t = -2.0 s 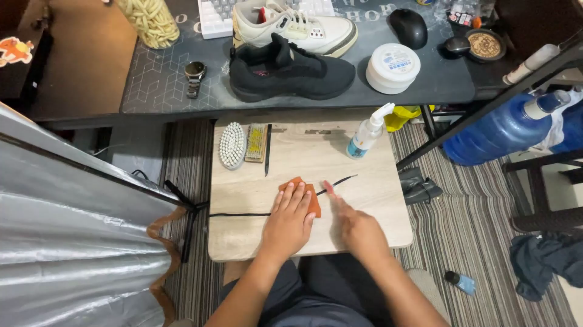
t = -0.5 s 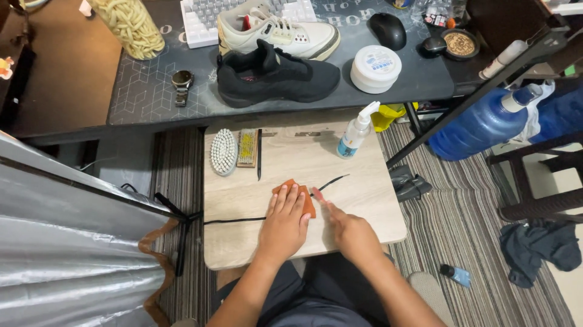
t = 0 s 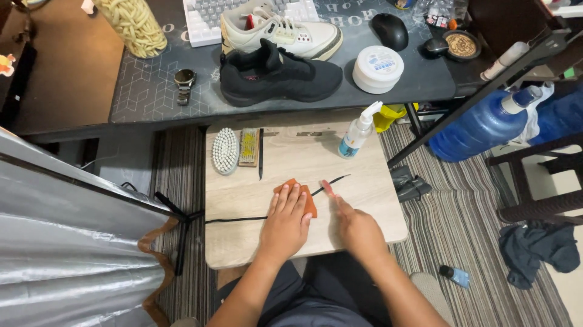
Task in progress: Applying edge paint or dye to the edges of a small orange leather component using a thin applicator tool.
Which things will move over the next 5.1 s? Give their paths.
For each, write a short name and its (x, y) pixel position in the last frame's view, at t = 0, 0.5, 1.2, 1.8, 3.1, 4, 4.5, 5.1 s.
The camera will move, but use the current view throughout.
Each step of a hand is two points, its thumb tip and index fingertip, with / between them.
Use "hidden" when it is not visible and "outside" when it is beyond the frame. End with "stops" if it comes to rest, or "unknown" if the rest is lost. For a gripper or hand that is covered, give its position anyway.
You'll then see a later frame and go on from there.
right hand: (338, 214)/(334, 197) (342, 212)/(338, 195) (341, 209)/(336, 190) (348, 212)/(344, 198) (338, 216)/(339, 210) (347, 216)/(345, 209) (348, 216)/(345, 208) (337, 219)/(333, 211)

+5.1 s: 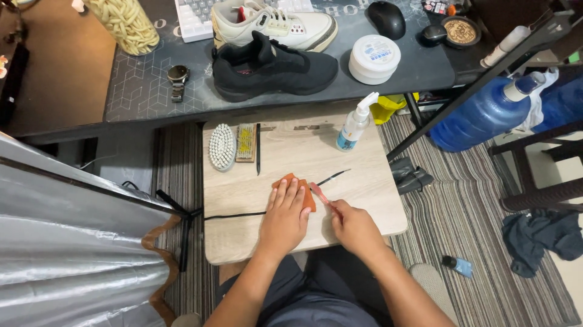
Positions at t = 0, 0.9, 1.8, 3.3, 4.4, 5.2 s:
pink toothbrush: (320, 194) (332, 187) (320, 197) (320, 194) (321, 195) (326, 190)

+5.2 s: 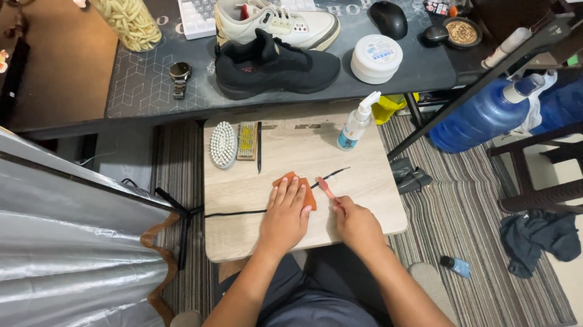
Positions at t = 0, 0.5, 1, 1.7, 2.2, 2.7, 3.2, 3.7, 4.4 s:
pink toothbrush: (326, 189) (322, 190) (322, 189) (321, 191) (337, 180) (327, 187) (320, 194) stops
right hand: (337, 209)/(338, 205) (334, 207)/(334, 203) (334, 207)/(334, 203) (335, 211)/(333, 203) (348, 200)/(347, 194) (338, 205)/(338, 198) (331, 210)/(330, 203) stops

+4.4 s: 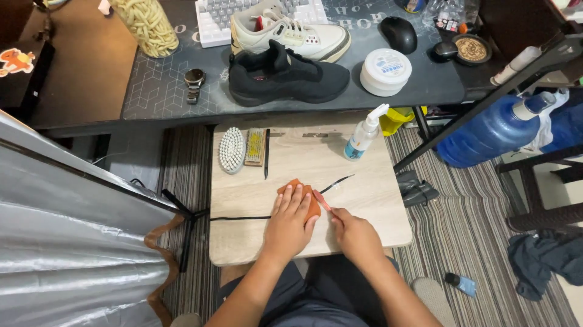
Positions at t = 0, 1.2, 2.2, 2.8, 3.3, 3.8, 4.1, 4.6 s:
pink toothbrush: (322, 202) (331, 193) (325, 201) (323, 201) (338, 192) stops
right hand: (335, 220)/(334, 213) (343, 211)/(342, 206) (337, 218)/(337, 215) (335, 218)/(332, 213) (350, 211)/(348, 206) (344, 214)/(343, 208) (344, 216)/(340, 210) (347, 215)/(346, 205)

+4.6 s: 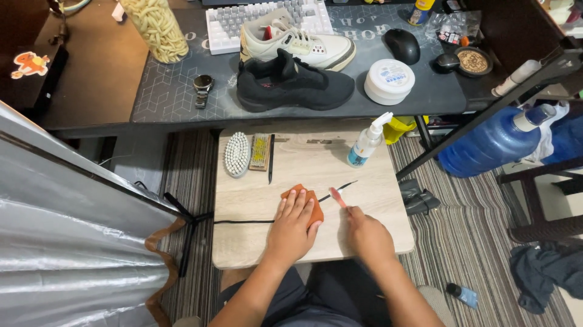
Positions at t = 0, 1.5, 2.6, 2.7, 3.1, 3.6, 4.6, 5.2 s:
pink toothbrush: (339, 199) (333, 203) (342, 198) (341, 200) (331, 205) (328, 208) (338, 196) (333, 200)
right hand: (350, 221)/(349, 212) (348, 223)/(344, 217) (354, 220)/(354, 213) (354, 221)/(353, 214) (346, 224)/(345, 218) (339, 227)/(338, 221) (349, 217)/(349, 210) (343, 218)/(344, 215)

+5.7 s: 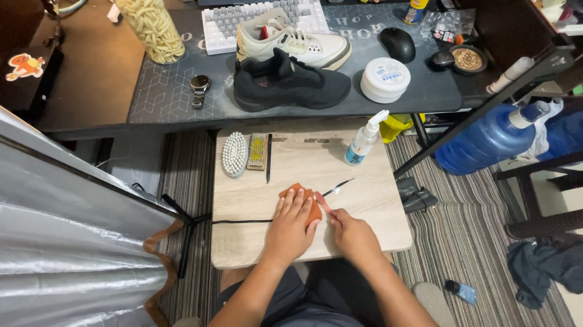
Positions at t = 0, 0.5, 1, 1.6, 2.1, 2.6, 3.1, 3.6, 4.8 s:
pink toothbrush: (323, 203) (337, 192) (325, 204) (324, 202) (327, 200) (327, 201) (326, 201) (329, 199) (336, 198)
right hand: (334, 221)/(333, 216) (347, 212)/(346, 206) (337, 221)/(336, 214) (338, 217)/(335, 213) (338, 216)/(339, 210) (338, 218)/(338, 211) (338, 219)/(337, 211) (339, 215)/(340, 211) (348, 216)/(346, 210)

